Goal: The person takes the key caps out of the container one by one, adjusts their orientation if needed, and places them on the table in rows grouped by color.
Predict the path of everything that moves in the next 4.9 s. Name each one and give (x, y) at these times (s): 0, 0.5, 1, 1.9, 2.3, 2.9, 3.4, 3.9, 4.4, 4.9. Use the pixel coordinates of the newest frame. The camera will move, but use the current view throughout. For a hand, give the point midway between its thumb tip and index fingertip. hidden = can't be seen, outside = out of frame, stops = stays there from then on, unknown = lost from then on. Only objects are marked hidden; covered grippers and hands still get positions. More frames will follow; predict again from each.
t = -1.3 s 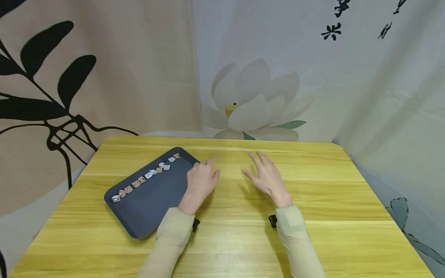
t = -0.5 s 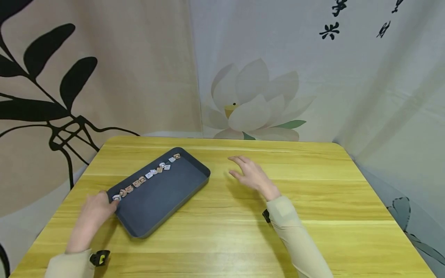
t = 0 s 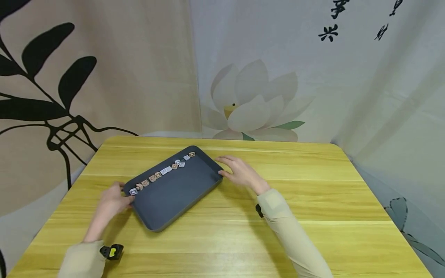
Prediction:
dark gray tray: (173, 188) (197, 193) (199, 194) stops
white keycap: (181, 164) hidden hidden (207, 170) (206, 169) (206, 164) (210, 156) (230, 151) (255, 162) (257, 167)
left hand: (124, 191) (150, 190) (155, 193) (155, 191) (155, 191) (154, 190) (154, 190) (154, 187) (154, 187) (157, 182)
right hand: (212, 166) (198, 168) (201, 170) (202, 171) (201, 169) (200, 165) (207, 156) (226, 151) (250, 161) (253, 166)

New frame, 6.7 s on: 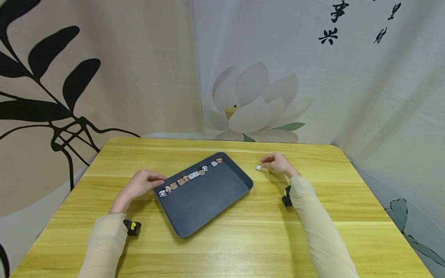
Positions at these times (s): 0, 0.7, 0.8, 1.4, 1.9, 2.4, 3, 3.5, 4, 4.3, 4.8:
white keycap: (205, 168) (205, 168) (205, 168) (205, 168) (205, 168) (205, 169) (206, 171) (206, 172) (205, 165) (207, 162) (218, 156)
right hand: (257, 164) (242, 150) (236, 149) (206, 154) (201, 162) (201, 168) (203, 171) (200, 172) (199, 165) (202, 162) (214, 157)

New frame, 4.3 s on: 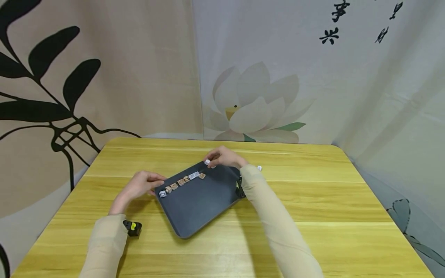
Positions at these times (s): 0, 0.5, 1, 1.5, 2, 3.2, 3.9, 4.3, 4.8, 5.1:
white keycap: (207, 162) (219, 156) (251, 155) (267, 165) (266, 168) hidden (267, 169) stops
right hand: (202, 163) (214, 157) (247, 155) (263, 165) (262, 168) (221, 151) (195, 171) stops

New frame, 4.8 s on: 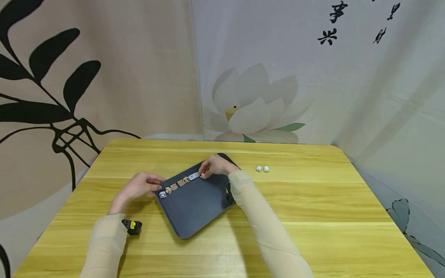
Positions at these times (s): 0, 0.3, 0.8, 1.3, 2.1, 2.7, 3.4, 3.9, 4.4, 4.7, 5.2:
tan keycap: (202, 175) (202, 174) (204, 172) (212, 164) (240, 160) (267, 163) (262, 174) (259, 177) stops
right hand: (197, 176) (196, 174) (198, 170) (207, 164) (234, 161) (261, 164) (257, 174) (255, 177) (255, 168) (239, 158) (211, 157)

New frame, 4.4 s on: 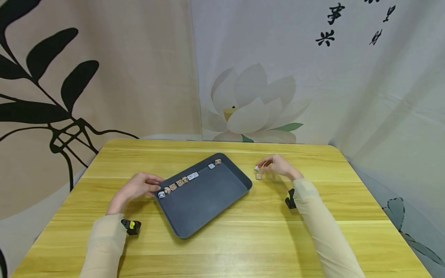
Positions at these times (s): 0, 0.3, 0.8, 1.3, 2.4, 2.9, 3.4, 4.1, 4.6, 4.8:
white keycap: (211, 166) (211, 166) (211, 166) (211, 166) (212, 166) (213, 161) (220, 157) (257, 155) (272, 164) (273, 167)
right hand: (253, 168) (238, 158) (210, 157) (205, 162) (207, 166) (207, 159) (215, 157) (252, 154) (267, 164) (269, 167)

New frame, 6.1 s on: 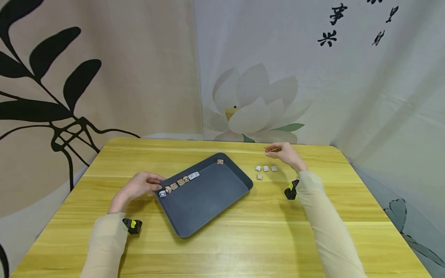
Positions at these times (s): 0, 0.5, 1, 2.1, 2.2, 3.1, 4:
white keycap: (196, 175) (196, 175) (196, 175) (200, 176) (201, 176) (207, 162) (232, 158)
right hand: (261, 151) (223, 149) (197, 160) (194, 176) (194, 176) (201, 162) (228, 158)

